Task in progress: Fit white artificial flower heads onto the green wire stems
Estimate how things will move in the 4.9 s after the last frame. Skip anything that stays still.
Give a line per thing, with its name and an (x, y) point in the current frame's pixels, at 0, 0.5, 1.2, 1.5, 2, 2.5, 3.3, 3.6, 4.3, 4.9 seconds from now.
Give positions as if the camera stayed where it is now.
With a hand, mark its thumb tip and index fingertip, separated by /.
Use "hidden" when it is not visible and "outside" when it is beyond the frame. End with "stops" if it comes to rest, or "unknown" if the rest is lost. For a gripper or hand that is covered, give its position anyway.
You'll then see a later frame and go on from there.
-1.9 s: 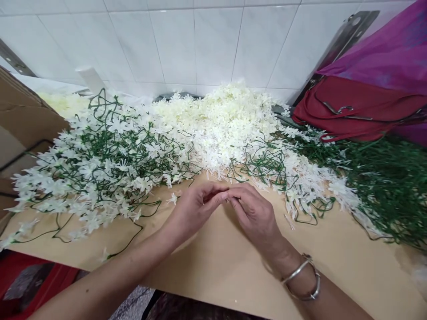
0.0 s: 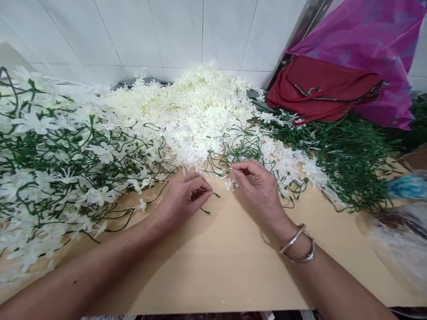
green forked wire stem: (206, 203) (206, 201) (206, 201) (206, 201) (206, 201) (206, 201) (206, 211) (207, 216) (196, 214) (195, 212)
white artificial flower head: hidden hidden (226, 163) (230, 168) (233, 175) (257, 157) (229, 178) (231, 177) (214, 194) (208, 198)
left hand: (210, 191)/(210, 195) (220, 171)/(223, 172) (227, 163)/(223, 165) (229, 167)/(227, 168) (236, 180)/(242, 171) (206, 155)/(209, 150) (215, 196)/(216, 193) (217, 198)/(216, 202) (205, 198)/(204, 202) (205, 198)/(203, 204)
right hand: (236, 169)/(230, 170) (238, 168)/(235, 169) (238, 169)/(241, 169) (235, 171)/(239, 171) (235, 173)/(234, 164) (258, 159)/(260, 160) (227, 177)/(228, 177) (227, 175)/(231, 175) (211, 194)/(214, 196) (206, 197)/(209, 197)

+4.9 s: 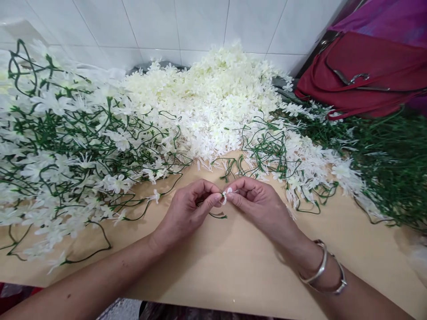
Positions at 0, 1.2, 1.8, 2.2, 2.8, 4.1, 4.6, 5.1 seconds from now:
green forked wire stem: (213, 210) (215, 211) (214, 219) (204, 215) stops
white artificial flower head: (226, 195) (226, 191) (226, 202) stops
white artificial flower head: hidden hidden hidden hidden (240, 180) (206, 172) (211, 175) (210, 175)
left hand: (222, 195)/(219, 200) (221, 194)/(220, 198) (210, 197)/(215, 194) (213, 186)/(219, 180) (219, 187)/(223, 175) (206, 169)/(206, 172) (212, 174)/(213, 172) (210, 175)/(214, 175)
right hand: (225, 193)/(227, 194) (224, 192)/(225, 191) (252, 179)/(250, 179) (255, 172)/(250, 177) (249, 178)/(244, 180) (217, 172)/(219, 171) (219, 173)/(217, 180) (216, 176)/(216, 180)

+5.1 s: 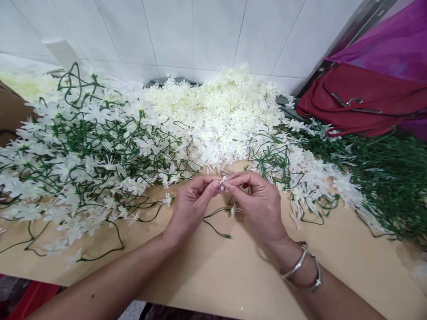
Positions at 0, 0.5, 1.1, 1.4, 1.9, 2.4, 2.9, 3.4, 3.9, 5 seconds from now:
green forked wire stem: (208, 220) (208, 220) (208, 220) (208, 220) (219, 229) (205, 219) (206, 209) (207, 211) (208, 213) (211, 214)
white artificial flower head: (234, 210) (234, 210) (234, 210) (234, 210) (234, 210) (220, 241) (223, 218) stops
white artificial flower head: (222, 182) (223, 180) (229, 183) (231, 178) (250, 166) (240, 177) (225, 191) (222, 191) stops
left hand: (222, 182)/(225, 183) (223, 183)/(225, 181) (223, 186)/(228, 185) (220, 185)/(218, 178) (226, 227)/(225, 217) (225, 205)/(225, 204) (217, 191)/(217, 194) (217, 192)/(216, 197) stops
right hand: (227, 183)/(228, 187) (227, 181)/(227, 190) (227, 182)/(228, 174) (235, 178)/(236, 182) (250, 166)/(255, 170) (238, 175)/(239, 179) (223, 188)/(223, 193) (220, 189)/(222, 192) stops

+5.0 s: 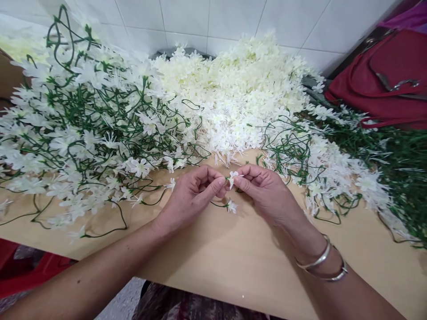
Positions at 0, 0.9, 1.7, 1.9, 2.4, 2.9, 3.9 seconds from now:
left hand: (227, 179)/(225, 187) (226, 181)/(225, 189) (228, 181)/(227, 189) (226, 179)/(225, 190) (226, 179)/(224, 188) (225, 181)/(224, 192) (198, 171)/(218, 151)
right hand: (230, 177)/(232, 181) (224, 179)/(228, 186) (225, 174)/(228, 183) (222, 175)/(226, 183) (235, 172)/(230, 172) (226, 178)/(228, 181) (278, 152)/(274, 159)

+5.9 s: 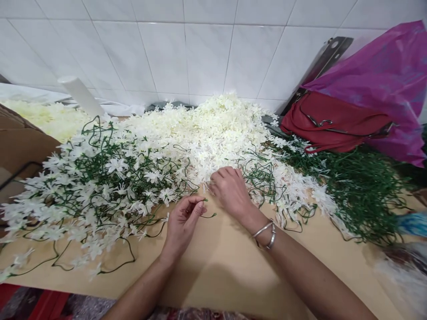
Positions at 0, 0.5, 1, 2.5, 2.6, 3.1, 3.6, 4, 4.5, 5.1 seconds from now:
green forked wire stem: (204, 211) (207, 211) (206, 212) (205, 202) (214, 209) (212, 204) (223, 220) (215, 211) (210, 212) (214, 220)
white artificial flower head: hidden hidden hidden hidden hidden (223, 195) (235, 198) (250, 183) (229, 198) hidden
left hand: (203, 202)/(204, 201) (204, 203)/(206, 202) (203, 204)/(205, 203) (213, 187)/(211, 193) (222, 191)/(216, 199) (221, 191)/(217, 196) (230, 205)/(230, 209) (222, 199)/(219, 204) (212, 200)/(215, 202) (219, 209)/(221, 211)
right hand: (212, 183)/(212, 184) (225, 198)/(225, 205) (220, 199)/(220, 206) (249, 180)/(253, 184) (244, 185)/(246, 188) (232, 197)/(227, 188) (230, 193)/(234, 203) (249, 181)/(251, 186) (230, 199)/(228, 196) (224, 207)/(225, 210)

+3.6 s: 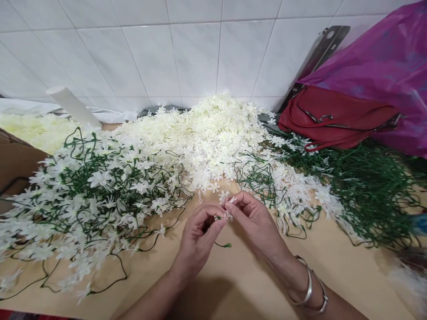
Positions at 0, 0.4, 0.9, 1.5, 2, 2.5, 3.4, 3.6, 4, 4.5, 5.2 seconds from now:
green forked wire stem: (218, 233) (210, 222) (204, 222) (209, 231) (203, 231) (203, 214) (205, 219) (205, 218) (206, 217) (203, 215) (201, 214)
white artificial flower head: (230, 207) (245, 189) (225, 206) hidden hidden hidden hidden hidden hidden hidden hidden
left hand: (224, 216)/(225, 219) (215, 209)/(214, 214) (206, 209)/(210, 211) (214, 219)/(216, 221) (206, 223)/(207, 225) (205, 200)/(208, 200) (206, 205)/(205, 207) (206, 205)/(206, 207) (207, 205)/(205, 206) (205, 203)/(203, 203) (202, 202)/(199, 204)
right hand: (224, 202)/(230, 212) (244, 188)/(247, 192) (226, 207)/(223, 203) (218, 217)/(220, 221) (246, 200)/(245, 206) (262, 243)/(260, 246) (221, 184)/(218, 186) (224, 187)/(221, 187) (228, 189)/(229, 191) (227, 185)/(224, 188) (228, 192)/(228, 191)

